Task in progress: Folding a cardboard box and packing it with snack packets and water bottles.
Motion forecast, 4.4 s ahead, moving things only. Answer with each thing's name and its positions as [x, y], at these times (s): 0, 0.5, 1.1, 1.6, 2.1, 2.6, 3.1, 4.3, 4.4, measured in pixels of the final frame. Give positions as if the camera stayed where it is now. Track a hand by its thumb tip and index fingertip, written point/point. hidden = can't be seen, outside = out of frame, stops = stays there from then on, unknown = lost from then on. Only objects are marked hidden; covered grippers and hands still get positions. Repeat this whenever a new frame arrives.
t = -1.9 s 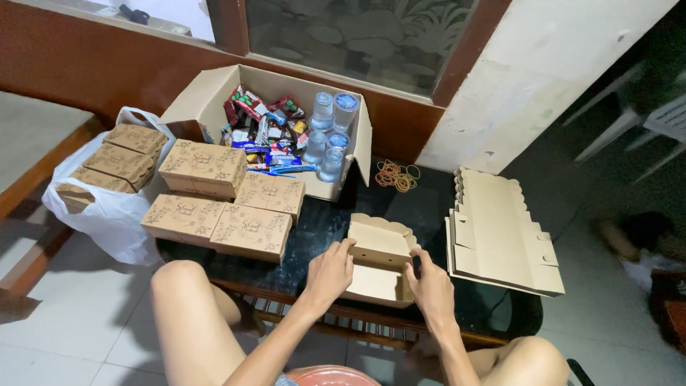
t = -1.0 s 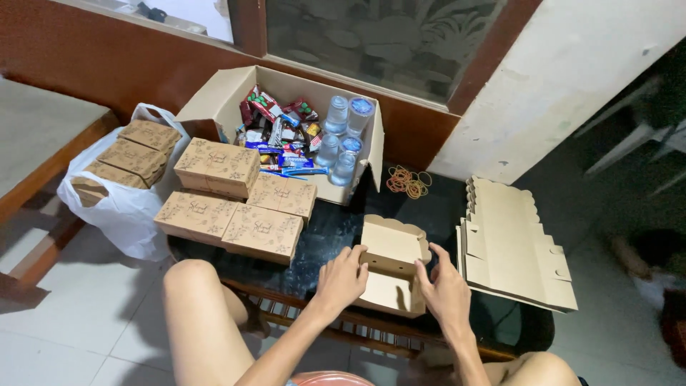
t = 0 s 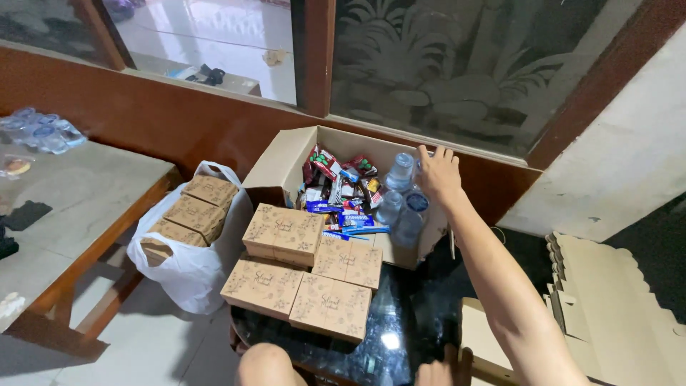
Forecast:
open small kraft snack box: [482, 348] [482, 348] [484, 352] [471, 346] [469, 343] [474, 343] [483, 347] stops
clear sealed water cup: [423, 163] [453, 192] [571, 372] outside outside outside outside stops
left hand: [469, 368]/[460, 358] [453, 366]/[451, 333] outside/[496, 377] outside outside outside [466, 354]/[459, 334] [465, 349]/[470, 325] [461, 348]/[466, 323]
right hand: [417, 179]/[423, 154] [435, 202]/[445, 175] [580, 353]/[561, 336] [570, 363]/[552, 354] [513, 377]/[508, 367] [511, 374]/[515, 359] [499, 370]/[552, 345] [501, 357]/[506, 339] [514, 355]/[508, 341]

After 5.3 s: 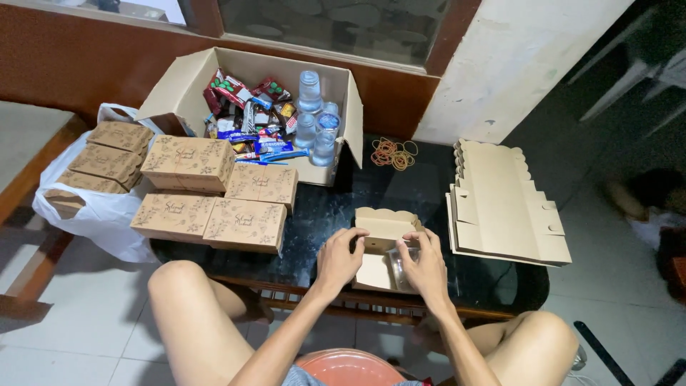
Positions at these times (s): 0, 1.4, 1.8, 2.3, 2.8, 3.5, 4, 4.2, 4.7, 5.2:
open small kraft snack box: [385, 250] [385, 246] [386, 245] [385, 246] [386, 245] [387, 243] [388, 235] stops
red Pilus snack packet: [229, 88] [229, 88] [229, 88] [229, 88] [229, 88] [229, 88] [229, 88] [229, 88] [234, 92] [331, 152]
left hand: [361, 240]/[370, 235] [346, 223]/[347, 237] [360, 247]/[358, 233] [355, 246]/[352, 238] [357, 247]/[353, 241] [362, 248]/[353, 234] [352, 241]/[347, 239] [352, 244]/[350, 244] [336, 237]/[329, 240] [328, 218]/[328, 222]
right hand: [399, 244]/[404, 240] [399, 246]/[401, 235] [399, 245]/[402, 235] [398, 244]/[401, 235] [398, 245]/[401, 235] [411, 231]/[407, 228] [281, 152]/[283, 160] [261, 128]/[262, 126] [247, 105]/[244, 93] [335, 161]/[329, 152]

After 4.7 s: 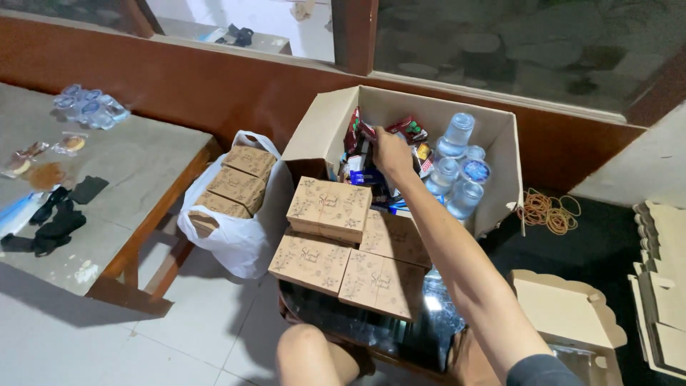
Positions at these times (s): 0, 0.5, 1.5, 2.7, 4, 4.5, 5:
red Pilus snack packet: [367, 131] [511, 232] [554, 351] [535, 368] [524, 363] [520, 364] [530, 370]
left hand: [487, 329]/[473, 327] [491, 312]/[487, 314] [555, 373]/[549, 319] [533, 384]/[537, 358] outside/[510, 374] outside/[514, 380] outside/[531, 360]
right hand: [378, 146]/[375, 132] [513, 244]/[504, 229] [568, 379]/[571, 336] outside/[556, 365] outside/[542, 364] [550, 385]/[542, 369] outside/[553, 369]

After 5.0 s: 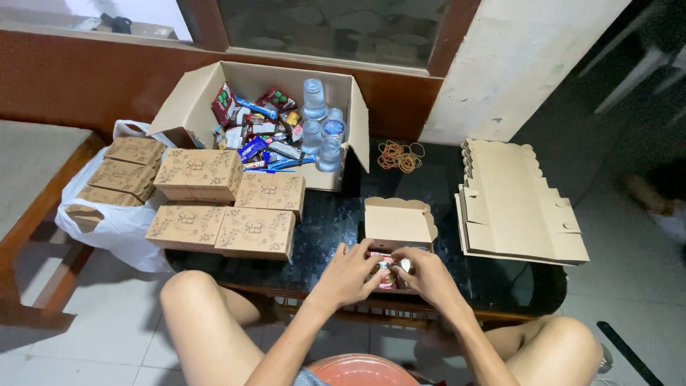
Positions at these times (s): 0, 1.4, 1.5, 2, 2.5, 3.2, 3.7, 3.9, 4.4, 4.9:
brown Superco biscuit packet: [294, 122] [294, 122] [294, 122] [294, 122] [294, 122] [289, 121] [275, 121] [300, 159] [382, 244] [381, 257]
left hand: [382, 276]/[380, 260] [377, 271]/[375, 239] [377, 270]/[374, 239] [373, 261]/[368, 235] [348, 253]/[338, 264] [343, 262]/[338, 268] [326, 226]/[322, 233] [311, 206]/[301, 197] [371, 234]/[374, 227] [379, 239]/[383, 242]
right hand: [395, 273]/[388, 260] [425, 252]/[418, 238] [425, 253]/[418, 239] [421, 246]/[417, 239] [331, 184]/[319, 178] [296, 135]/[296, 118] [275, 136]/[280, 117] [302, 174]/[300, 156] [380, 252]/[383, 229] [386, 250]/[385, 239]

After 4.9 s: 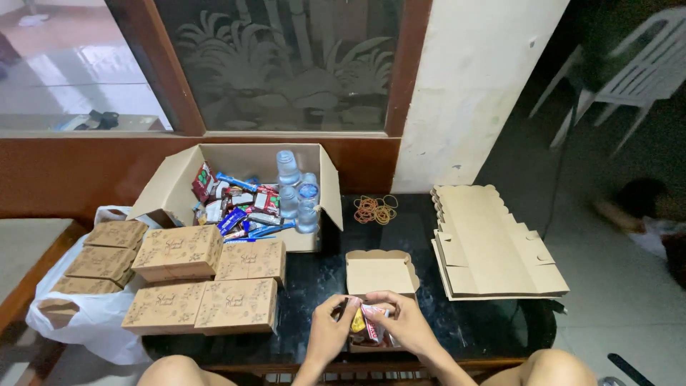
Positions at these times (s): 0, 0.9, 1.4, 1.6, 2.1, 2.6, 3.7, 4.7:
brown Superco biscuit packet: [361, 320] [352, 306] [366, 291] [366, 291] [373, 301] [374, 303] [366, 320] [367, 322]
left hand: [357, 301]/[362, 303] [337, 288]/[343, 287] [345, 298]/[348, 288] [344, 298]/[346, 289] [373, 331]/[369, 293] [365, 317]/[364, 305] [360, 327]/[364, 306] [361, 330]/[361, 330]
right hand: [365, 311]/[364, 299] [364, 318]/[360, 311] [381, 300]/[381, 296] [385, 300]/[382, 291] [393, 287]/[389, 285] [382, 304]/[382, 288] [379, 321]/[371, 302] [374, 336]/[371, 321]

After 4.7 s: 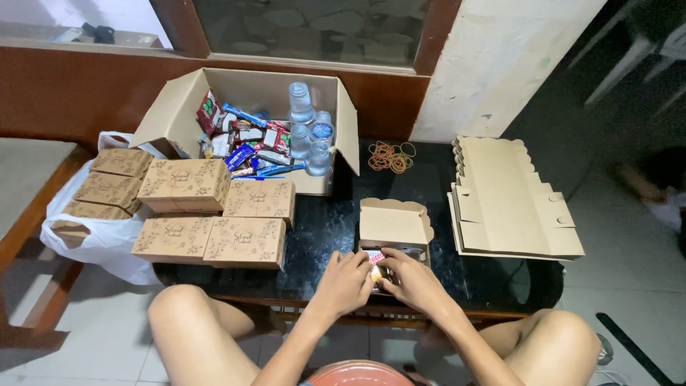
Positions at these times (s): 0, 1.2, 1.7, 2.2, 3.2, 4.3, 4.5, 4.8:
small Top chocolate bar packet: [274, 157] [274, 157] [274, 157] [274, 157] [274, 157] [279, 153] [280, 152] [314, 193]
left hand: [369, 275]/[368, 274] [361, 267]/[362, 238] [363, 267]/[363, 237] [362, 266]/[362, 238] [365, 269]/[362, 242] [328, 280]/[332, 280] [329, 249]/[323, 251] [307, 223]/[295, 207]
right hand: [382, 282]/[379, 267] [424, 252]/[420, 247] [412, 252]/[421, 248] [412, 249]/[422, 247] [407, 246]/[409, 250] [278, 159]/[285, 148] [270, 159]/[277, 146] [308, 202]/[310, 191]

